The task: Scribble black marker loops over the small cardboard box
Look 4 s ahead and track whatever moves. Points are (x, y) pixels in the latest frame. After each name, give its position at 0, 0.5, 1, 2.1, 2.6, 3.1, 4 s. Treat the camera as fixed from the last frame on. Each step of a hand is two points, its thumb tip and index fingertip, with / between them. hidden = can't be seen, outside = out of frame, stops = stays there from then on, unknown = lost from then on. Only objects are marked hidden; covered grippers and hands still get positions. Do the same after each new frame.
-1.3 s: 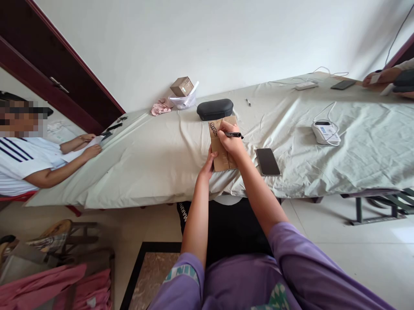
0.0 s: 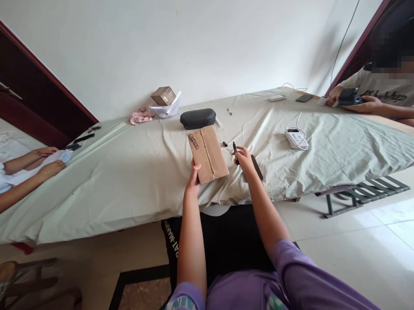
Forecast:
black marker: (235, 152) (230, 150) (228, 147) (232, 138) (231, 145) (230, 151) (230, 151)
black marker cap: (224, 144) (224, 144) (224, 144) (232, 133) (229, 143) (226, 154) (226, 154)
black smartphone: (256, 169) (256, 169) (256, 169) (256, 169) (256, 169) (256, 169) (265, 138)
right hand: (236, 154)/(235, 148) (233, 153)/(231, 150) (230, 150)/(229, 147) (229, 134)/(229, 137) (226, 137)/(224, 142) (234, 149)/(239, 143) (273, 134)/(261, 128)

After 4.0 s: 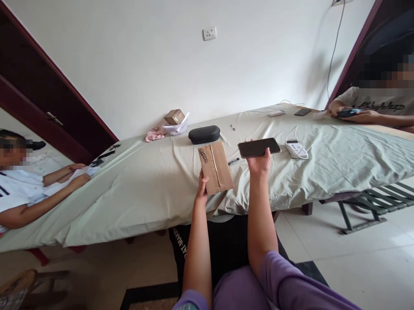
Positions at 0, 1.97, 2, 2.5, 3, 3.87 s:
small cardboard box with black scribbles: (215, 168) (215, 167) (215, 167) (210, 166) (206, 155) (207, 154)
black smartphone: (259, 147) (245, 155) (247, 157) (245, 175) (240, 182) (240, 182)
left hand: (209, 175)/(207, 167) (207, 176)/(207, 168) (207, 176)/(207, 168) (201, 176)/(203, 170) (183, 173)/(188, 166) (221, 176)/(177, 156)
right hand: (268, 144)/(257, 140) (251, 147)/(247, 150) (252, 150)/(249, 152) (243, 164)/(247, 161) (231, 169)/(220, 151) (216, 174)/(230, 135)

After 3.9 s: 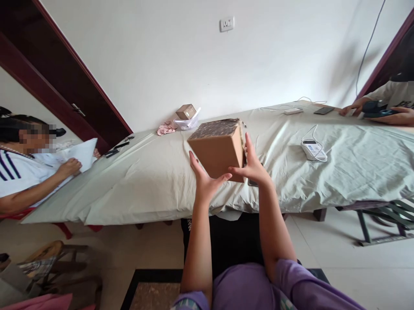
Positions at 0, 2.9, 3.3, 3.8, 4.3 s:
small cardboard box with black scribbles: (219, 149) (221, 166) (218, 163) (220, 160) (221, 165)
left hand: (232, 172)/(189, 149) (207, 169)/(206, 159) (196, 166)/(206, 161) (198, 164)/(208, 161) unknown

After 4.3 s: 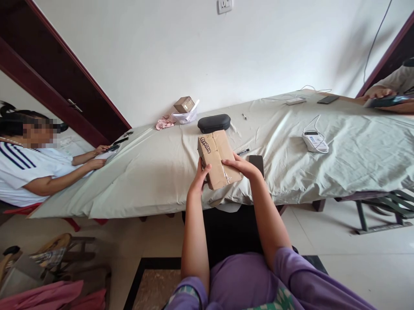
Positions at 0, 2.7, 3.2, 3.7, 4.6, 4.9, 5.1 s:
small cardboard box with black scribbles: (219, 159) (222, 158) (222, 158) (222, 157) (213, 158) stops
black marker: (243, 152) (232, 149) (232, 151) (265, 148) (243, 154) (242, 155) (239, 154)
right hand: (222, 161)/(219, 152) (216, 147)/(221, 152) (215, 146)/(220, 151) (259, 143)/(259, 143) (251, 155)/(246, 153) (248, 156)/(244, 153) (246, 156)/(242, 153)

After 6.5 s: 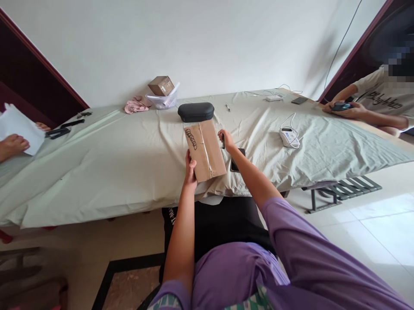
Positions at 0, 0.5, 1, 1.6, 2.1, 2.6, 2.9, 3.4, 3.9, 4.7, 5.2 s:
small cardboard box with black scribbles: (205, 151) (206, 152) (214, 139) (219, 130) (218, 140) (216, 151) (222, 146) (222, 146) (216, 147) (215, 145) (204, 153)
black marker: (223, 140) (226, 151) stops
left hand: (195, 160)/(193, 150) (195, 159)/(193, 149) (202, 163)/(186, 136) (216, 158)/(182, 129) unknown
right hand: (219, 127)/(220, 136) (225, 147)/(224, 143) (231, 151)/(222, 143) (233, 147)/(229, 124) (228, 152)/(229, 113) (234, 148)/(229, 126) (235, 159)/(227, 138) (233, 175)/(226, 144) (227, 178)/(231, 118) (233, 151)/(227, 123) (231, 162)/(245, 155)

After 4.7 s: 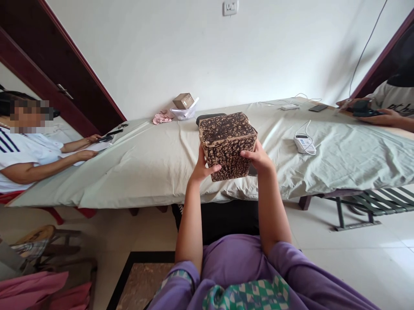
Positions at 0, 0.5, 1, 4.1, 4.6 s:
small cardboard box with black scribbles: (227, 146) (217, 155) (218, 155) (215, 155) (212, 148)
black smartphone: (252, 169) (249, 163) (249, 152) (252, 166) (253, 169)
left hand: (220, 165)/(205, 138) (211, 157)/(205, 149) (211, 157)/(205, 150) (204, 159)/(206, 156) (196, 157)/(207, 154)
right hand: (242, 150)/(238, 128) (242, 166)/(257, 160) (248, 151)/(249, 150) (253, 154)/(250, 160) (240, 147)/(237, 147)

